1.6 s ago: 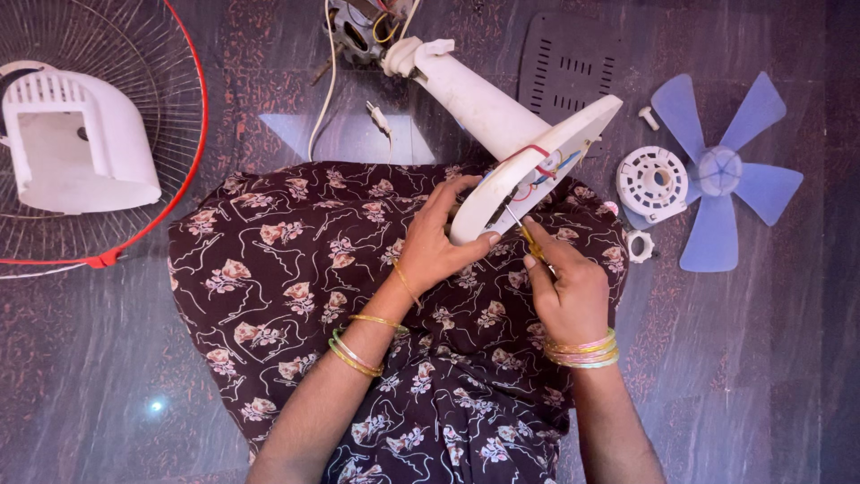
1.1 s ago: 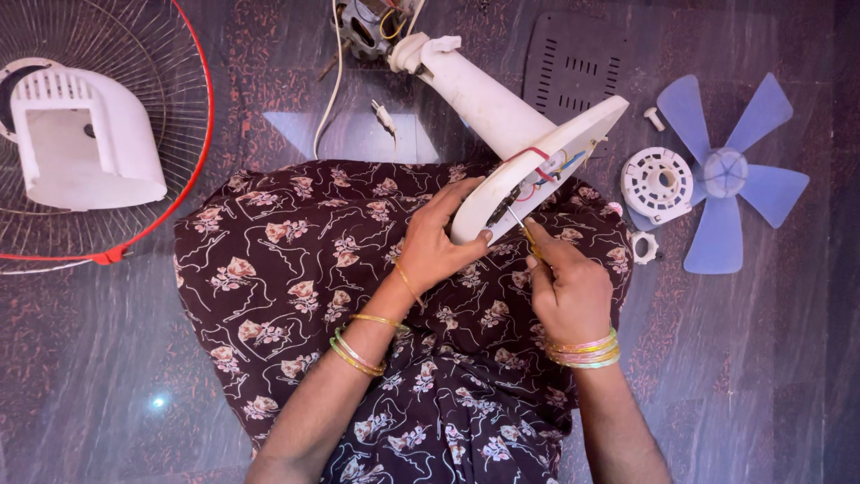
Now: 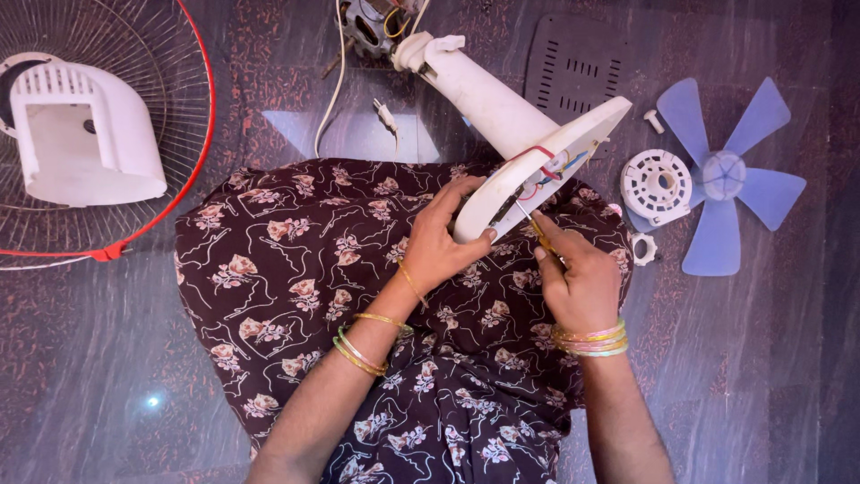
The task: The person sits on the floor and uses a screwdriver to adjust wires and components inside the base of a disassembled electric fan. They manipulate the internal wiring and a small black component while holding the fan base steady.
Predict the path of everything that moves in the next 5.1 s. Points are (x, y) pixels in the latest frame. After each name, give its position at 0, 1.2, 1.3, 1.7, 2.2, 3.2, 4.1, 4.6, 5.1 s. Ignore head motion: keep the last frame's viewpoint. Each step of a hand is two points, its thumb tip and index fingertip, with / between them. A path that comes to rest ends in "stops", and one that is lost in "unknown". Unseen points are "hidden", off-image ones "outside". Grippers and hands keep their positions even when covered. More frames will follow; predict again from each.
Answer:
yellow-handled screwdriver: (540, 235) (541, 234) (541, 235) (542, 233) (551, 245) (548, 209) (547, 235) (515, 242) (512, 235)
left hand: (489, 234)/(480, 183) (492, 236)/(478, 188) (496, 235)/(476, 175) (513, 231)/(497, 164) (510, 235)/(497, 168) (485, 191)/(506, 180) (491, 194)/(505, 181) (489, 190)/(505, 178) (490, 182)/(504, 175)
right hand: (540, 253)/(537, 214) (541, 251)/(537, 213) (538, 251)/(537, 214) (539, 249)/(540, 210) (546, 261)/(552, 244) (514, 211)/(530, 188) (547, 255)/(549, 221) (516, 254)/(513, 219) (508, 250)/(508, 212)

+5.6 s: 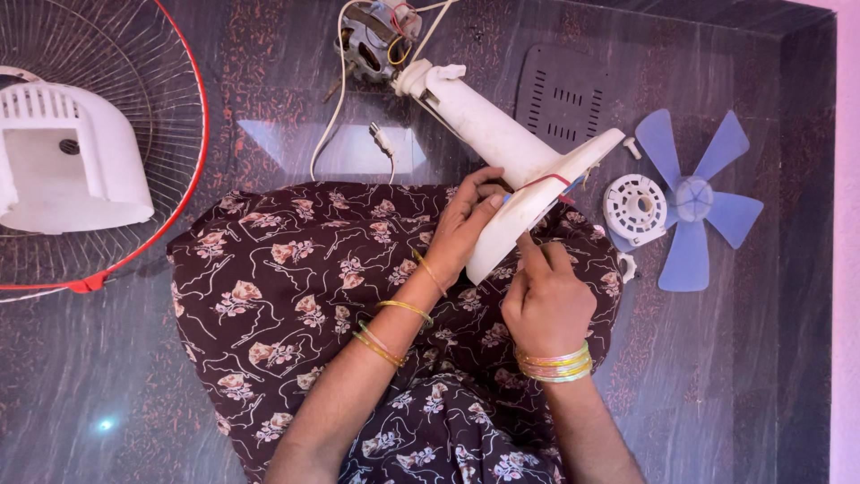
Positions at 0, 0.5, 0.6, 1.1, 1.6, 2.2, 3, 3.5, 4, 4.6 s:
white fan base with stand and motor: (540, 196) (540, 197) (543, 197) (551, 199) (557, 194) (558, 195) (556, 196) (555, 194) (555, 199) (531, 208)
yellow-handled screwdriver: (521, 258) (524, 256) (527, 257) (550, 275) (558, 266) (559, 264) (555, 255) (553, 256) (548, 259) (524, 282)
left hand: (499, 198)/(503, 172) (500, 198)/(502, 172) (497, 199)/(506, 179) (485, 212)/(511, 191) (511, 242)/(512, 189) (508, 242)/(516, 191) (497, 249)/(511, 193) (498, 249)/(510, 192) (494, 246)/(508, 193) (463, 240)/(466, 195)
right hand: (522, 268)/(522, 231) (523, 267)/(522, 227) (528, 264)/(524, 231) (552, 290)/(555, 261) (560, 281)/(560, 253) (561, 276)/(560, 248) (563, 268)/(558, 243) (556, 274)/(553, 248) (554, 272)/(553, 247) (527, 295)/(525, 267)

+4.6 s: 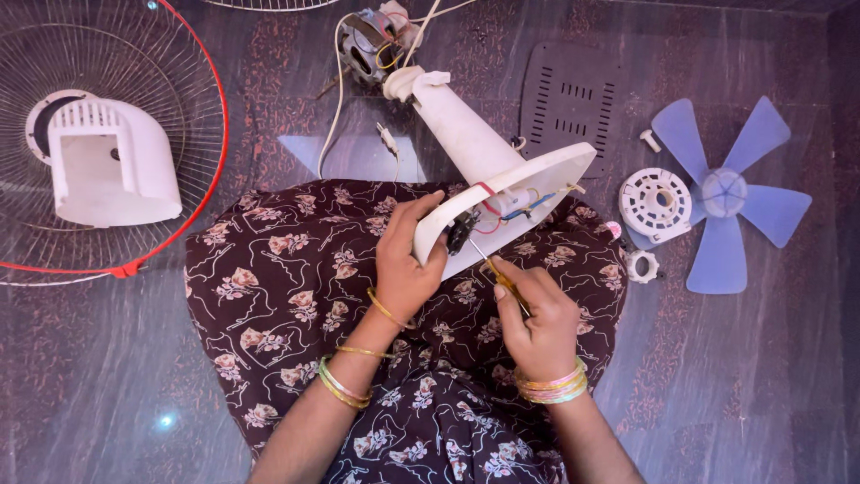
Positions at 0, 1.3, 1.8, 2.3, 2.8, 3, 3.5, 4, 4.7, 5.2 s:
yellow-handled screwdriver: (499, 274) (484, 268) (501, 263) (515, 248) (498, 248) (497, 254) (599, 189) (596, 170) (646, 164) (629, 172)
left hand: (441, 237)/(438, 194) (452, 233)/(431, 206) (453, 236)/(433, 200) (461, 228)/(437, 200) (451, 229)/(434, 202) (454, 233)/(434, 202) (446, 235)/(419, 209) (429, 212)/(418, 198) (364, 185)/(382, 162) (428, 221)/(330, 130)
right hand: (502, 288)/(499, 260) (490, 279)/(483, 255) (505, 277)/(503, 248) (513, 263)/(514, 235) (496, 268)/(495, 240) (494, 270)/(492, 245) (572, 211)/(592, 184) (573, 192)/(580, 167) (611, 191)/(631, 146) (601, 204)/(619, 157)

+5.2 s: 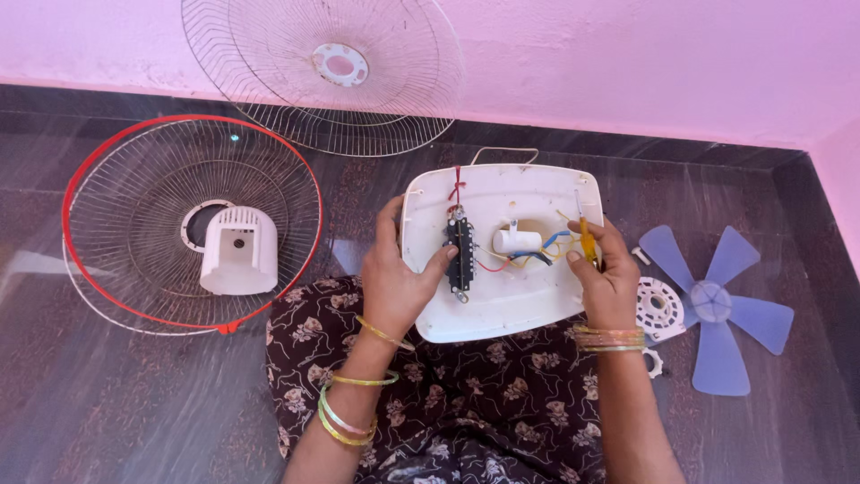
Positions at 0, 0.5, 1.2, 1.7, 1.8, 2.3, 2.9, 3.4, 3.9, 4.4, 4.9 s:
white fan base with stand and motor: (501, 250) (503, 247) (488, 244) (489, 245) (489, 245) (489, 243) (486, 243) (489, 240) (491, 240) (492, 239) (486, 227)
yellow-handled screwdriver: (586, 235) (567, 274) (514, 279) (490, 265) (490, 264) (490, 280) (474, 275) (477, 296) (460, 294) (462, 287) (494, 297)
left hand: (454, 250)/(404, 197) (456, 246)/(406, 195) (439, 245)/(391, 205) (440, 247)/(394, 207) (441, 247)/(395, 207) (441, 245)/(395, 207) (437, 245)/(391, 208) (439, 243)/(395, 205) (440, 242)/(395, 207) (442, 242)/(404, 207) (432, 237)/(404, 213)
right hand: (571, 257)/(578, 226) (558, 292)/(562, 256) (498, 293)/(493, 272) (478, 264)/(480, 253) (479, 262)/(484, 252) (482, 284)/(482, 273) (462, 278)/(469, 266) (470, 302)/(470, 284) (461, 300)/(462, 291) (461, 293)/(467, 283) (502, 316)/(490, 274)

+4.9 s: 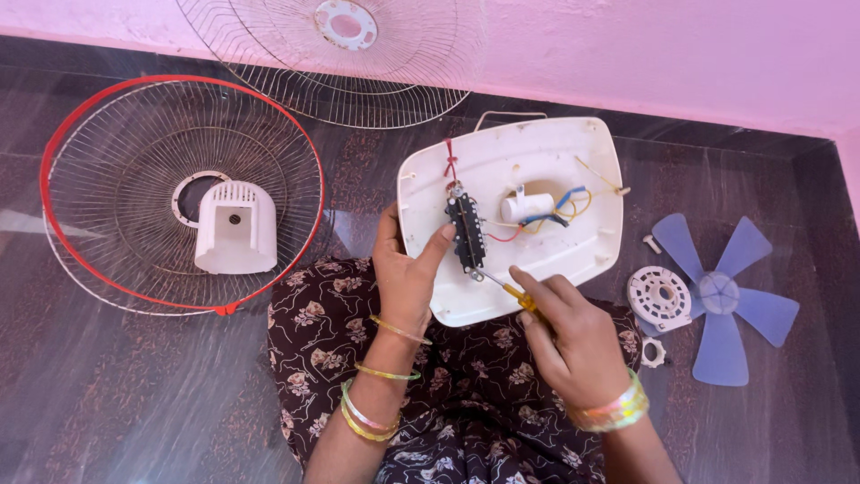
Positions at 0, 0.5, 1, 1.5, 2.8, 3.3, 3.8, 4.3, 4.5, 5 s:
white fan base with stand and motor: (509, 219) (517, 221) (517, 225) (515, 222) (523, 232) (523, 233) (527, 236) (527, 239) stops
yellow-handled screwdriver: (517, 294) (519, 303) (519, 301) (518, 300) (533, 297) (518, 302) (515, 303) (523, 311) stops
left hand: (451, 228)/(422, 200) (426, 221)/(426, 210) (430, 222)/(429, 210) (423, 222)/(426, 208) (439, 221)/(441, 211) (440, 219)/(442, 211) (449, 222)/(447, 210) stops
right hand: (525, 315)/(513, 270) (534, 319)/(526, 301) (532, 319)/(525, 300) (537, 323)/(519, 295) (547, 321)/(517, 278) (527, 331)/(519, 304) (527, 335)/(528, 310) (540, 346)/(516, 304) (535, 342)/(512, 302) (536, 324)/(519, 302)

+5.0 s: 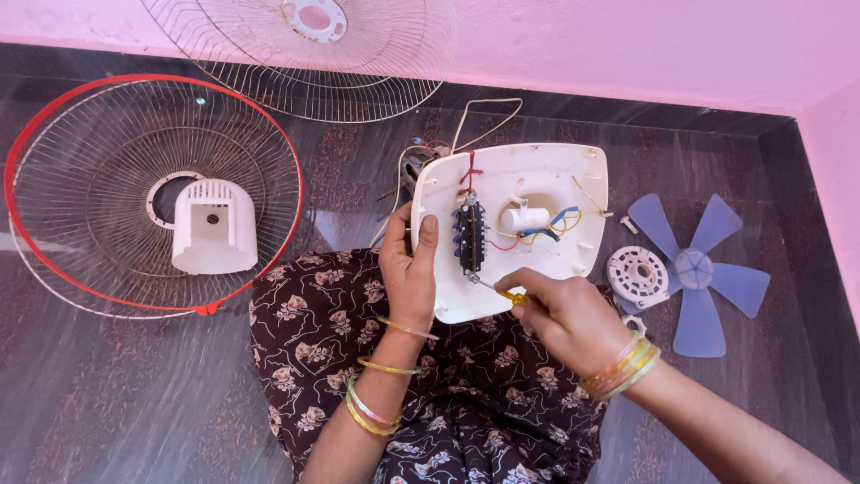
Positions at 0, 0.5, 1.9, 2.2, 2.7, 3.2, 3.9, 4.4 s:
yellow-handled screwdriver: (512, 296) (531, 284) (522, 248) (505, 249) (499, 240) (489, 240) (498, 271) (501, 264)
right hand: (521, 311)/(503, 290) (550, 294)/(526, 279) (513, 253)/(509, 230) (499, 251)/(495, 234) (503, 249)/(494, 233) (499, 242)/(492, 236) (492, 263)/(488, 243) (500, 260)/(493, 244)

